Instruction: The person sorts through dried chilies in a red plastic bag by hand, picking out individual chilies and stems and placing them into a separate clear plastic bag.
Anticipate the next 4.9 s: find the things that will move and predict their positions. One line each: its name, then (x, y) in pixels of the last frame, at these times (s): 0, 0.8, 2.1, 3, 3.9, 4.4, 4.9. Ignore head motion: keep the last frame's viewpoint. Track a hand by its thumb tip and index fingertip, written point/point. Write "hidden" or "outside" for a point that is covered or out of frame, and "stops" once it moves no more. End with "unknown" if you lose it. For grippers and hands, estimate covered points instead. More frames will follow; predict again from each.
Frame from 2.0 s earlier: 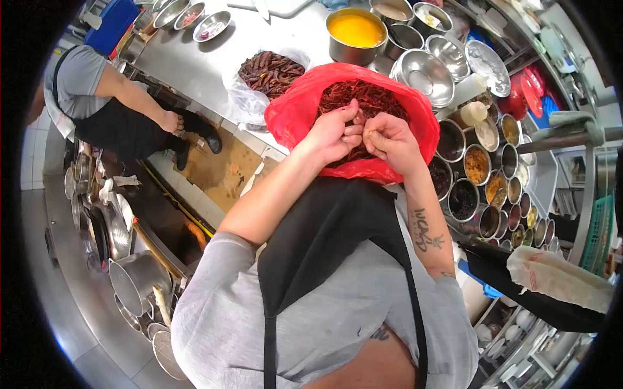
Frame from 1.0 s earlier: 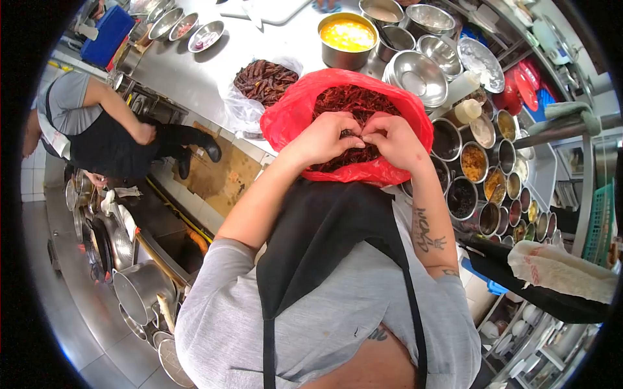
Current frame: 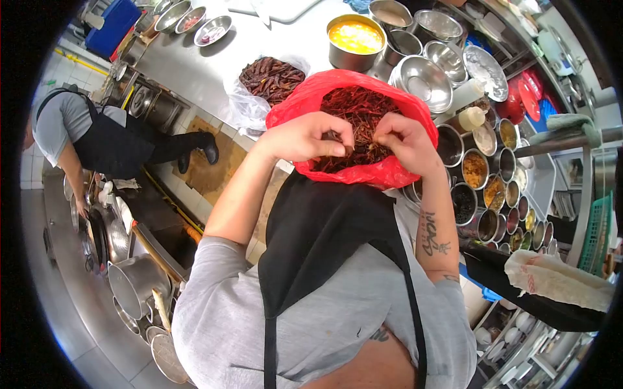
handful of dried chilies: (332, 137) (317, 117) (331, 137) (334, 133) (317, 119) (342, 130) (345, 128)
left hand: (347, 151)/(344, 147) (338, 113)/(333, 118) (346, 118)/(346, 116) (340, 104)/(346, 111) (338, 118)/(335, 118) (357, 136)/(354, 130) (356, 132)/(357, 124)
right hand: (378, 142)/(378, 138) (360, 145)/(361, 135) (374, 161)/(370, 155) (370, 128)/(368, 130) (352, 146)/(354, 139) (364, 127)/(363, 127) (362, 126)/(360, 129)

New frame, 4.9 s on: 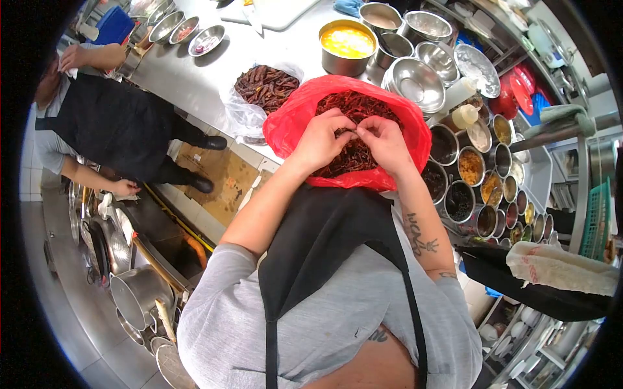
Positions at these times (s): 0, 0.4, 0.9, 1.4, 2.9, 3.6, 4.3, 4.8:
handful of dried chilies: (341, 132) (341, 131) (333, 128) (324, 129) (321, 146) (321, 129) (336, 126) (347, 123)
left hand: (351, 136)/(352, 128) (352, 131)/(353, 123) (349, 128)/(347, 121) (345, 133)/(341, 130) (320, 119)/(324, 130) (336, 115)/(337, 116) (345, 133)/(345, 127) (353, 130)/(352, 120)
right hand: (358, 129)/(355, 132) (366, 127)/(364, 128) (374, 119)/(370, 121) (356, 135)/(358, 134) (352, 137)/(356, 112) (372, 113)/(366, 108) (365, 111)/(366, 105) (356, 121)/(359, 118)

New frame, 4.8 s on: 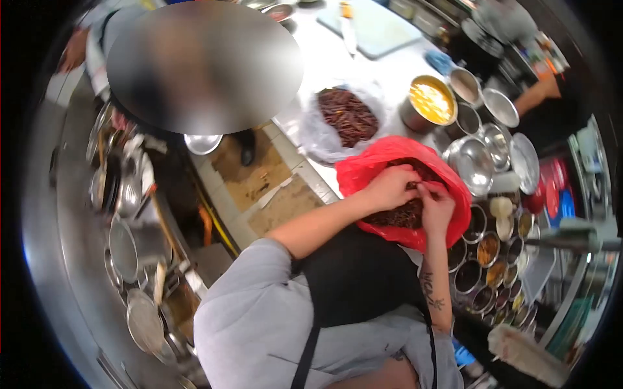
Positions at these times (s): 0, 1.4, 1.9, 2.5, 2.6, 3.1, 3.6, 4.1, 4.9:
handful of dried chilies: (413, 185) (378, 160) (384, 164) (395, 177) (394, 178) (394, 172) (394, 178) (398, 185) (397, 171)
left hand: (416, 194)/(418, 184) (395, 143)/(393, 150) (400, 172)/(399, 169) (409, 176)/(405, 183) (409, 173)/(405, 182) (408, 175)/(405, 180) (409, 188)/(412, 185) (412, 198)/(410, 200) (415, 173)/(410, 173)
right hand: (420, 186)/(423, 183) (384, 187)/(388, 187) (407, 190)/(406, 188) (407, 190)/(406, 189) (410, 191)/(408, 191) (413, 187)/(412, 185) (426, 185)/(423, 184) (425, 191)/(419, 195) (409, 185)/(410, 187)

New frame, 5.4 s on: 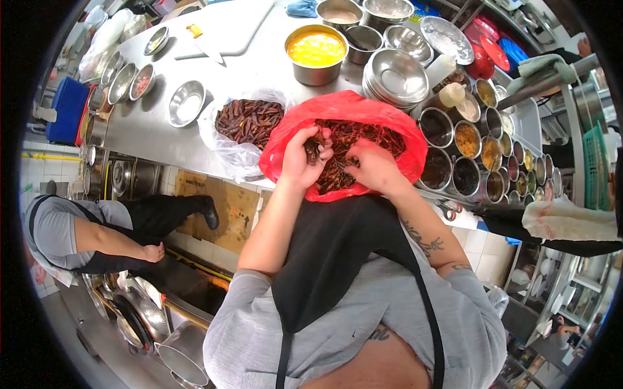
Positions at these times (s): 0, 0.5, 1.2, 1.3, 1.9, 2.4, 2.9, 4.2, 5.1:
handful of dried chilies: (312, 150) (321, 157) (310, 150) (310, 150) (324, 146) (335, 150) (293, 133) (264, 112) hidden
left hand: (314, 127)/(318, 131) (323, 141)/(327, 136) (310, 126)/(313, 131) (311, 126)/(313, 131) (342, 145)/(342, 143) (345, 150)/(342, 145) (321, 134)/(320, 131) (278, 111)/(269, 99) (345, 172)/(343, 127)
right hand: (351, 167)/(350, 160) (353, 147)/(353, 143) (344, 165)/(335, 158) (341, 175)/(333, 170) (345, 151)/(344, 148) (349, 145)/(349, 147) (357, 147)/(356, 149) (351, 140)/(352, 117) (360, 156)/(361, 130)

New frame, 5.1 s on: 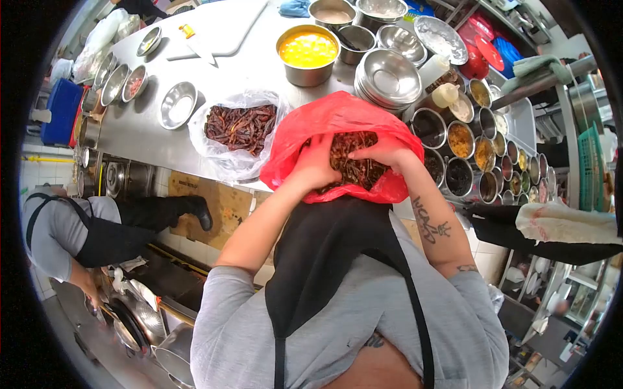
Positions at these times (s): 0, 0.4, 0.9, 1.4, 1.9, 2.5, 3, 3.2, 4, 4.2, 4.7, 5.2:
small bunch of dried chilies: hidden hidden hidden hidden hidden hidden (333, 132) (336, 132) (312, 131) (314, 129) (322, 131) (325, 132)
left hand: (336, 174)/(335, 129) (331, 150)/(324, 129) (351, 175)/(329, 122) (334, 149)/(333, 117) (349, 160)/(334, 127) (319, 126)/(315, 123) (331, 133)/(333, 128) (342, 136)/(343, 126) (324, 126)/(328, 123) (322, 126)/(324, 124) (335, 137)/(332, 131) (337, 136)/(336, 132)
right hand: (351, 157)/(353, 132) (366, 132)/(367, 125) (348, 160)/(365, 134) (352, 126)/(363, 120) (349, 142)/(366, 125) (375, 127)/(374, 125) (345, 136)/(348, 133) (341, 132)/(343, 132) (351, 129)/(348, 123) (353, 135)/(354, 133) (343, 130)/(344, 126) (342, 126)/(341, 128)

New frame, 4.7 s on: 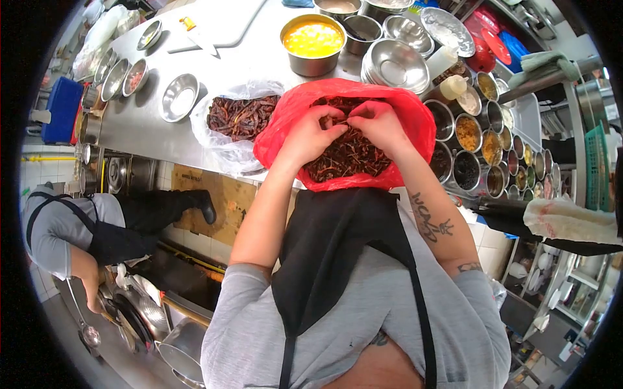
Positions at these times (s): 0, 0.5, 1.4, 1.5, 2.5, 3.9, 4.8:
small bunch of dried chilies: (329, 122) (332, 122) (313, 125) (311, 123) (328, 127) (318, 129) (316, 124)
left hand: (343, 128)/(339, 122) (345, 127)/(343, 122) (322, 118)/(325, 122) (328, 119)/(330, 122) (340, 126)/(339, 121) (321, 108)/(325, 115) (332, 115)/(334, 121)
right hand: (350, 121)/(351, 117) (349, 117)/(349, 118) (339, 135)/(344, 129) (341, 130)/(345, 124) (346, 119)/(345, 124) (357, 123)/(354, 118) (350, 133)/(349, 128)

